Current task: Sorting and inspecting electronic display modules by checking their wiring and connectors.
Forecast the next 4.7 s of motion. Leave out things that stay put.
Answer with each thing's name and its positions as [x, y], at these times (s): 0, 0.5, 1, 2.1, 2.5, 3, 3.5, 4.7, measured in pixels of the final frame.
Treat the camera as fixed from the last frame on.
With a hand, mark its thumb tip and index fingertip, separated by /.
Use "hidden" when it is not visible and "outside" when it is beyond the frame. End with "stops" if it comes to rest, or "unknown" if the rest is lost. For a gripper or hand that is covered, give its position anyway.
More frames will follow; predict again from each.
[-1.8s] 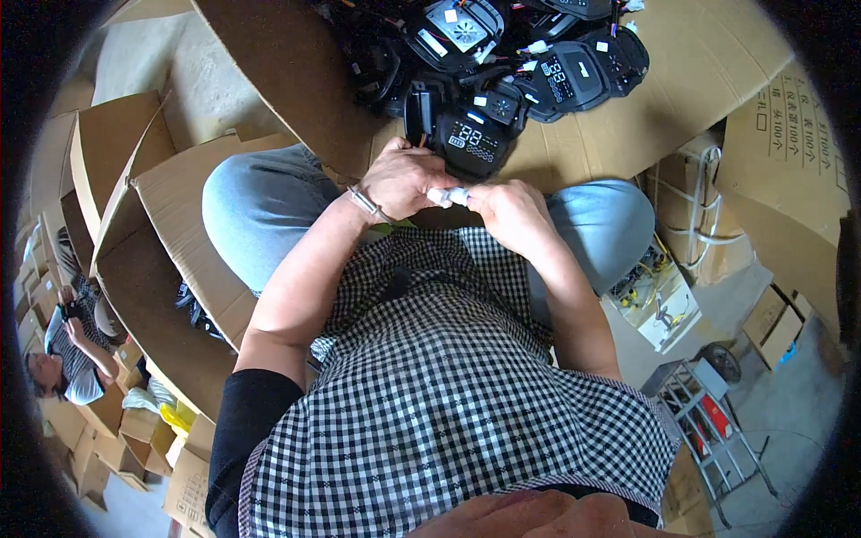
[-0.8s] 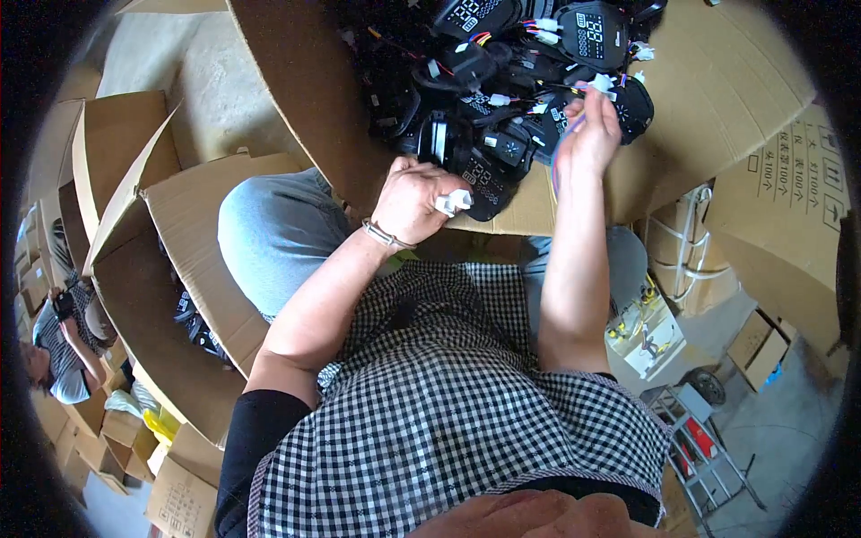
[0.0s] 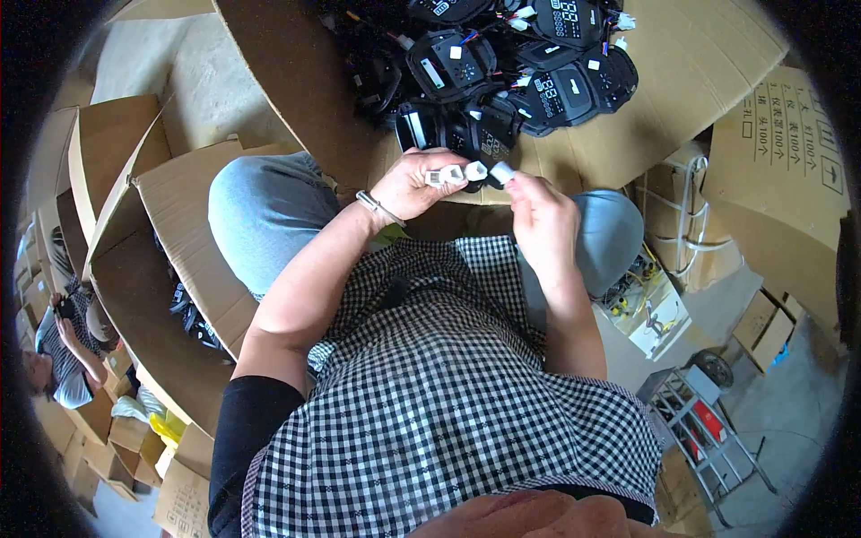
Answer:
white test plug with cable: [502, 172] [474, 199] [490, 17] [470, 195] [520, 100] [473, 103] [505, 102] [490, 195]
bunch of black display modules: [455, 134] [451, 138] [455, 140] [449, 143] [453, 143] [443, 142] [449, 135] [466, 148]
left hand: [463, 184]/[470, 175] [453, 211]/[462, 195] [452, 196]/[461, 186] [448, 197]/[463, 184] [453, 201]/[469, 180] [452, 204]/[459, 191] [453, 185]/[459, 172] [451, 206]/[462, 189]
right hand: [513, 185]/[507, 182] [500, 193]/[494, 195] [487, 27]/[480, 30] [498, 201]/[492, 189] [529, 113]/[525, 112] [487, 103]/[482, 99] [514, 112]/[509, 104] [518, 212]/[516, 202]

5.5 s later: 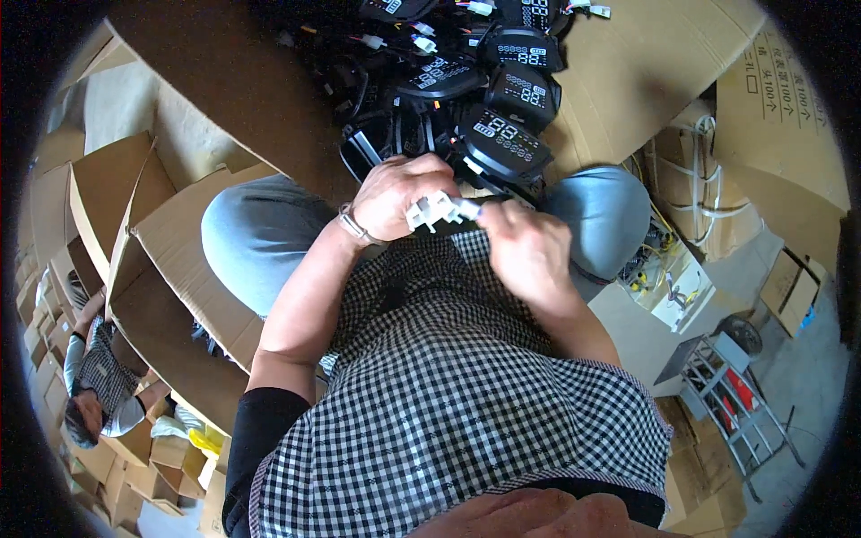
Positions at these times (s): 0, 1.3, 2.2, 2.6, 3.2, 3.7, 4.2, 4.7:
white test plug with cable: [467, 208] [465, 119] [495, 171] [487, 197] [542, 175] [488, 169] [484, 175] [468, 162]
bunch of black display modules: [451, 137] [415, 121] [415, 131] [413, 132] [392, 130] [147, 240] [186, 298] [148, 296]
left hand: [440, 210]/[452, 193] [445, 170]/[447, 150] [447, 170]/[437, 147] [459, 200]/[458, 182] [450, 166]/[441, 145] [77, 345]/[69, 304] [191, 273]/[181, 276] [349, 171]/[359, 156]
right hand: [497, 219]/[501, 223] [467, 143]/[452, 127] [503, 181]/[505, 179] [497, 206]/[498, 204] [541, 187]/[533, 193] [496, 179]/[496, 170] [493, 174]/[498, 166] [484, 167]/[483, 161]

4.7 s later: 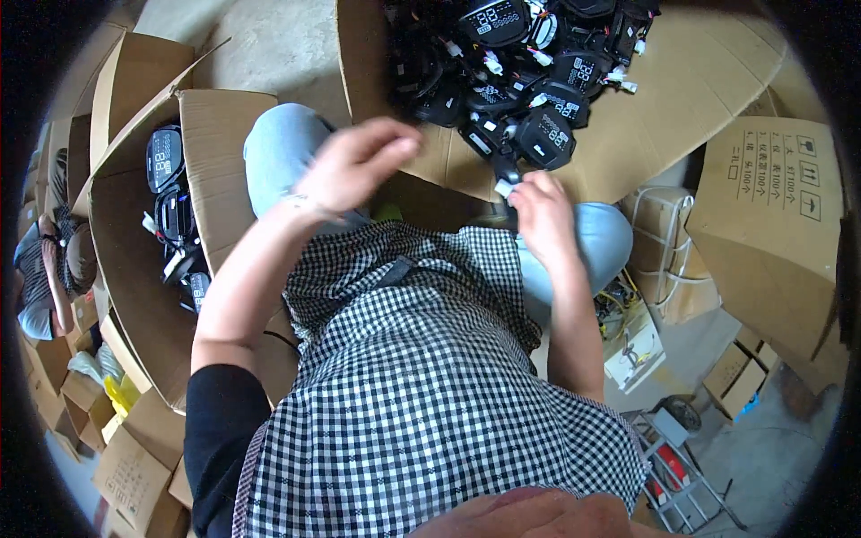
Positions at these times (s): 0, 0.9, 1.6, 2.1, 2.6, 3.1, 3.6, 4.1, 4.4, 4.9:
white test plug with cable: [504, 188] [465, 173] [472, 197] [524, 102] [449, 231] [478, 206] [510, 121] [502, 92] [476, 216] [535, 206]
bunch of black display modules: [487, 140] [465, 150] [458, 161] [455, 170] [456, 159] [454, 158] [448, 159] [452, 151] [462, 150] [462, 159]
left hand: [412, 150]/[418, 142] [442, 173]/[442, 186] [451, 203]/[443, 204] [444, 192]/[441, 186] [458, 219]/[481, 196] [457, 219]/[464, 207] [459, 223]/[458, 205] [450, 199]/[456, 184] [463, 211]/[487, 184] [469, 211]/[488, 180]
right hand: [518, 197]/[519, 192] [485, 177]/[485, 176] [494, 188]/[492, 193] [528, 110]/[529, 110] [462, 237]/[462, 230] [501, 216]/[498, 212] [513, 135]/[511, 138] [508, 104]/[509, 101] [493, 220]/[495, 219] [532, 223]/[532, 211]

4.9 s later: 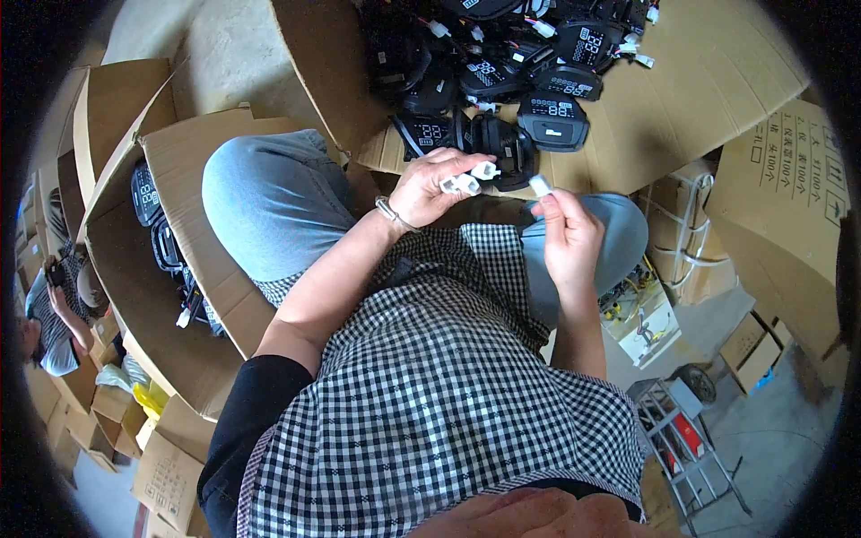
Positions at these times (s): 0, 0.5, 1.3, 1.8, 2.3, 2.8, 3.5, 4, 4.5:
white test plug with cable: [540, 186] [494, 181] [517, 158] [430, 287] [577, 170] [724, 112] [723, 93] [708, 92] [691, 91]
bunch of black display modules: [464, 143] [462, 143] [441, 168] [456, 156] [119, 226] [200, 234] stops
large cardboard box of display modules: [518, 61] [518, 61] [518, 61] [518, 61] [518, 61] outside outside outside outside
left hand: [475, 193]/[492, 163] [475, 194]/[488, 169] [412, 117]/[426, 104] [370, 116]/[425, 100] [110, 276]/[81, 258] [207, 230]/[177, 230] outside [315, 30]/[291, 12] outside
right hand: [538, 203]/[537, 191] [524, 189]/[520, 177] [532, 169]/[528, 158] [446, 286]/[448, 283] [584, 187]/[584, 177] [698, 96]/[710, 94] [699, 77]/[704, 83] [680, 115]/[681, 119] [661, 82]/[671, 87]

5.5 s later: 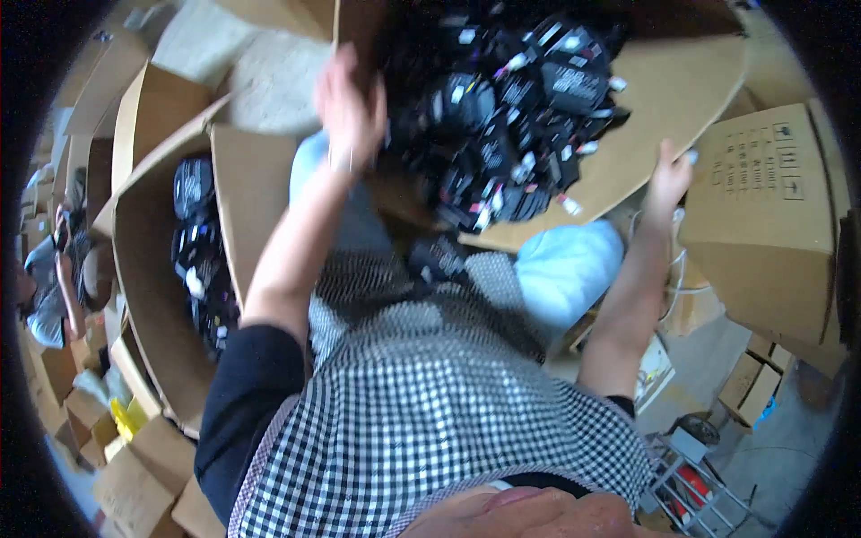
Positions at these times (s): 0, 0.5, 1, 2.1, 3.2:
white test plug with cable: [691, 157] [726, 316] [497, 277] [475, 256] [495, 220]
large cardboard box of display modules: [518, 101] [527, 50] stops
black display module: [439, 258] [443, 260] [417, 195] [413, 212] [412, 211]
left hand: [383, 85]/[364, 58] [440, 253]/[434, 226] [411, 168]/[420, 160] [455, 257]/[462, 237] [448, 260]/[439, 253]
right hand: [670, 146]/[672, 143] [712, 310]/[719, 300] [478, 250]/[470, 233] [477, 262]/[474, 267] [488, 227]/[486, 238]

